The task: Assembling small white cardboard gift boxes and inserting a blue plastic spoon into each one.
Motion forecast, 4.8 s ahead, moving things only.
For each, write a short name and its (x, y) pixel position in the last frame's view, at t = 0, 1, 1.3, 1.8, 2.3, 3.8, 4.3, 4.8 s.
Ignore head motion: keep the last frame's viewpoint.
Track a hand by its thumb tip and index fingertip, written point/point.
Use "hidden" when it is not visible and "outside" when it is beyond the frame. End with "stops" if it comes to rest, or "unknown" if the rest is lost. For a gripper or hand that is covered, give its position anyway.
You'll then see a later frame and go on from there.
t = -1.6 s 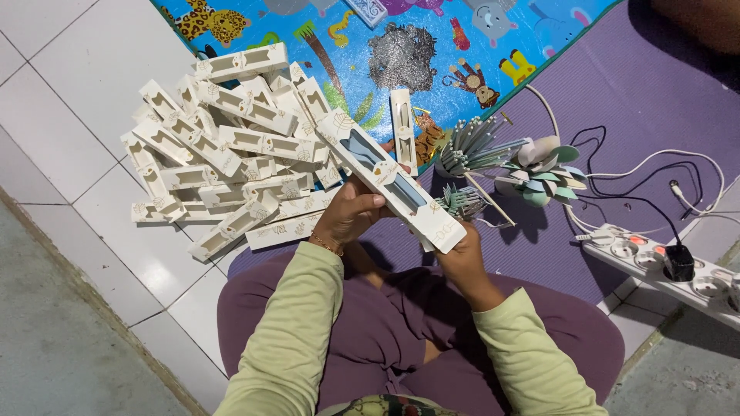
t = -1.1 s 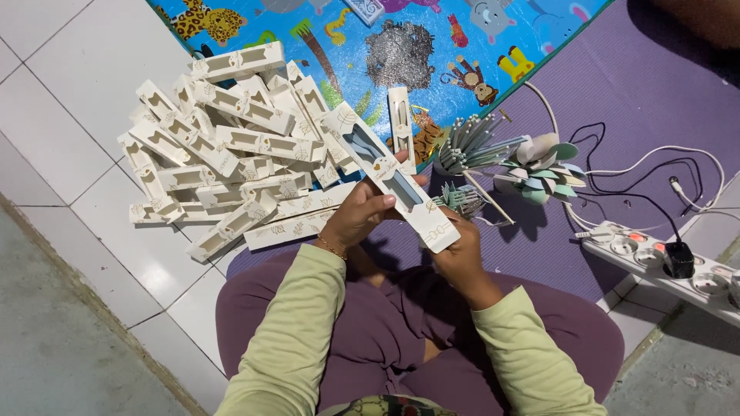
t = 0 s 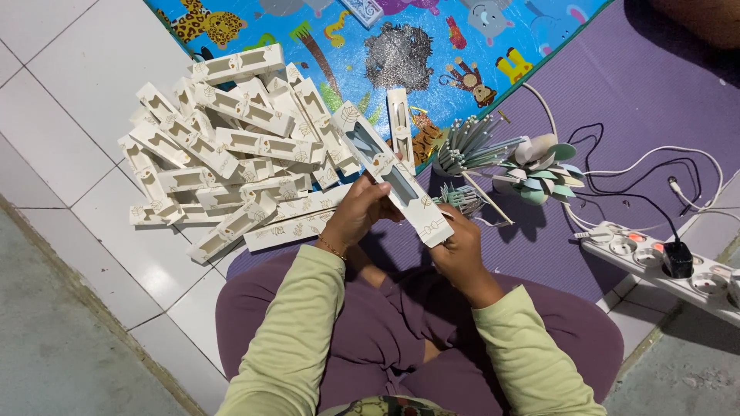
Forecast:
white cardboard gift box with blue cutlery: (391, 173) (392, 173) (386, 170) (380, 163) (364, 158) (373, 172) (383, 185) (387, 187)
light blue plastic chopstick: hidden hidden hidden hidden hidden (557, 150) (490, 169) (483, 171)
left hand: (389, 187)/(396, 163) (390, 198)/(397, 175) (384, 195)/(387, 169) (377, 173)/(380, 169) (347, 162)/(385, 165) (361, 170)/(386, 181) (378, 187)/(409, 176) (382, 188)/(413, 179)
right hand: (421, 223)/(422, 223) (417, 232)/(424, 215) (419, 228)/(423, 215) (421, 227)/(419, 215) (498, 180)/(495, 171) (635, 166)/(643, 173) (563, 160)/(570, 162) (551, 157)/(562, 157)

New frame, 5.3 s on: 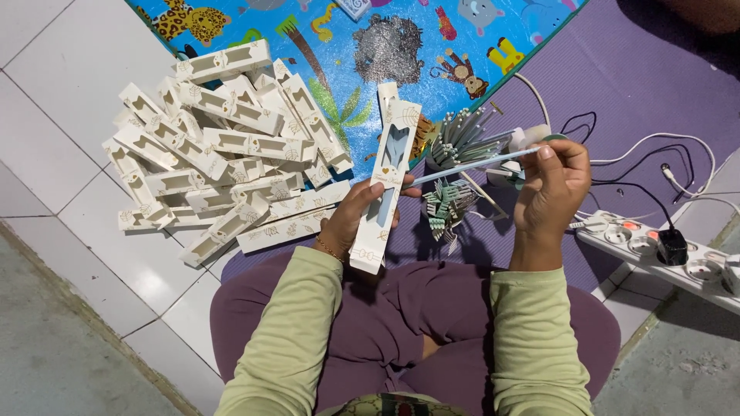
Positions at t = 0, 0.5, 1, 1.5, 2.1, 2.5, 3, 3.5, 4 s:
right hand: (545, 145)/(555, 146) (543, 146)/(553, 142) (528, 149)/(526, 139) (525, 151)/(524, 140) (516, 152)/(515, 141) stops

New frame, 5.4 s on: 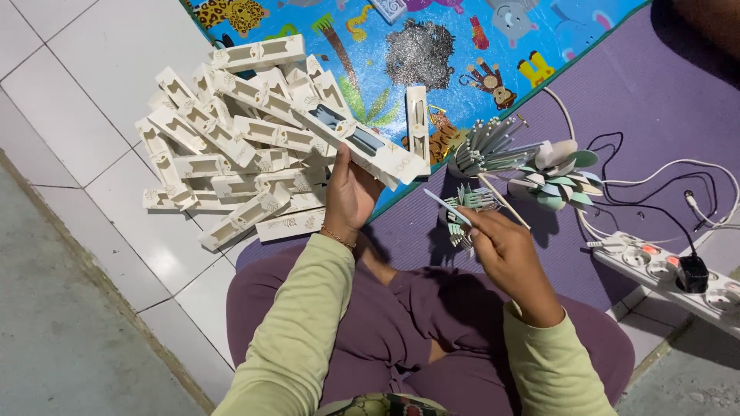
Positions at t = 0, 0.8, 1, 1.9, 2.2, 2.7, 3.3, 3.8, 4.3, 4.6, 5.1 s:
white cardboard gift box with blue cutlery: (357, 138) (398, 154) (389, 154) (370, 151) (373, 150) (381, 147) (388, 155) (391, 160) (395, 167) (398, 168) (409, 177)
light blue plastic chopstick: (462, 217) hidden hidden (443, 217) (437, 223) (443, 210) hidden hidden hidden hidden hidden
left hand: (343, 145)/(363, 125) (395, 170)/(404, 143) (403, 184)/(400, 136) (355, 151)/(396, 142) (356, 153)/(401, 144) (375, 160)/(383, 137) (396, 166)/(389, 173) (409, 176)/(397, 189) (406, 189)/(409, 165) (407, 187)/(415, 167) (418, 197)/(423, 167)
right hand: (473, 231)/(455, 210) (447, 233)/(434, 224) (444, 233)/(432, 216) (469, 248)/(443, 214) (450, 248)/(438, 220) (454, 224)/(449, 209) (454, 223)/(448, 208) (452, 213)/(461, 200) (455, 213)/(463, 186) (454, 220)/(454, 188) (450, 219)/(453, 189)

